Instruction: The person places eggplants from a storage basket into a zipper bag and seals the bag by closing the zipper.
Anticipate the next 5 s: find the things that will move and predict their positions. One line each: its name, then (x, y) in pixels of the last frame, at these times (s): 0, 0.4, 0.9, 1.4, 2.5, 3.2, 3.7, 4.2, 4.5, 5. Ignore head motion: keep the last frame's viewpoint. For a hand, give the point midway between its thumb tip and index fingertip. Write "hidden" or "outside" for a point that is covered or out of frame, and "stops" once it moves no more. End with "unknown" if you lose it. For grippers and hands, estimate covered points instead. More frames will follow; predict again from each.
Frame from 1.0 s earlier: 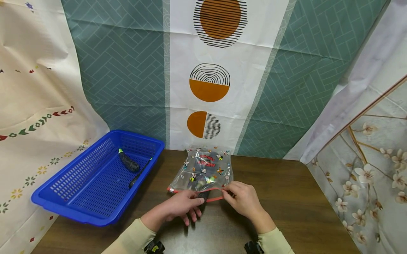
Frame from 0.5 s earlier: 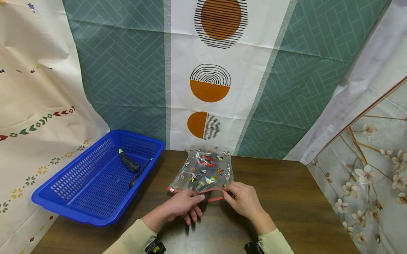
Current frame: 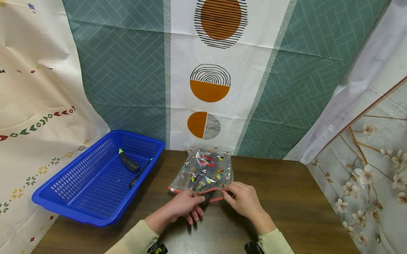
dark eggplant with green stem: (207, 187) (208, 185) (209, 183) (210, 181) (210, 179) (210, 179) (210, 179) hidden hidden hidden
left hand: (202, 203) (203, 206) (205, 203) (207, 200) (209, 199) (207, 203) (202, 194) (190, 173) (181, 163) (164, 147)

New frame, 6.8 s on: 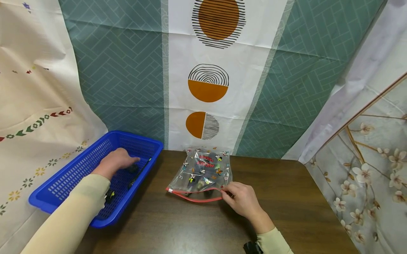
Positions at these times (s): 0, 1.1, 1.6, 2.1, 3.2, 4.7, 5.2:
dark eggplant with green stem: (130, 167) (127, 162) (124, 163) (122, 163) (124, 156) (138, 141) (148, 143)

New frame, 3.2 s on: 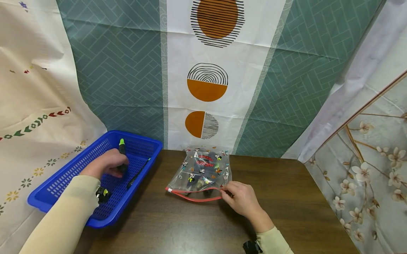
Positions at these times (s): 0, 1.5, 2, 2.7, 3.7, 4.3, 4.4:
dark eggplant with green stem: (122, 156) (136, 141) (147, 143) (161, 149) (177, 163) (182, 170) (183, 171)
left hand: (124, 162) (138, 146) (148, 148) (158, 153) (174, 167) (180, 174) (181, 176)

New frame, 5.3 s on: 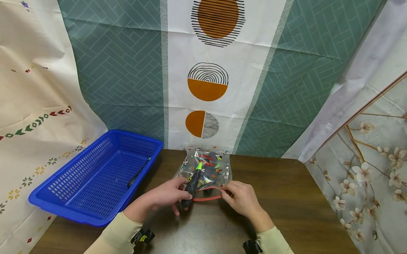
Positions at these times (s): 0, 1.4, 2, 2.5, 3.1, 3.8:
dark eggplant with green stem: (192, 186) (195, 203) (195, 209) (194, 211) (198, 207) (200, 204)
left hand: (189, 190) (193, 208) (192, 212) (191, 216) (194, 212) (197, 210)

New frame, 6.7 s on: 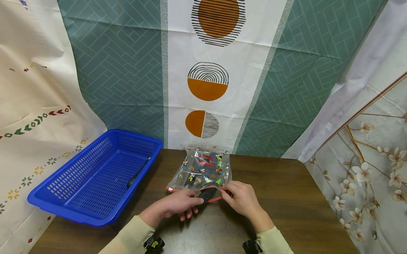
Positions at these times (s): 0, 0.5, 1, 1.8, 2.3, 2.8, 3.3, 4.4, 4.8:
dark eggplant with green stem: (208, 193) (210, 190) (212, 188) (213, 186) (214, 184) stops
left hand: (200, 205) (202, 203) (204, 203) (206, 203) (208, 202) (208, 203) (207, 205) (194, 178) (184, 166)

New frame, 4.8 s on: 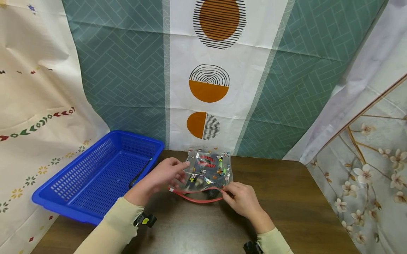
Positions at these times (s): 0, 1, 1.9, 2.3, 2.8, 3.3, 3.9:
left hand: (186, 167) (154, 147) (138, 165) (136, 172) (134, 180) (131, 184) (132, 185)

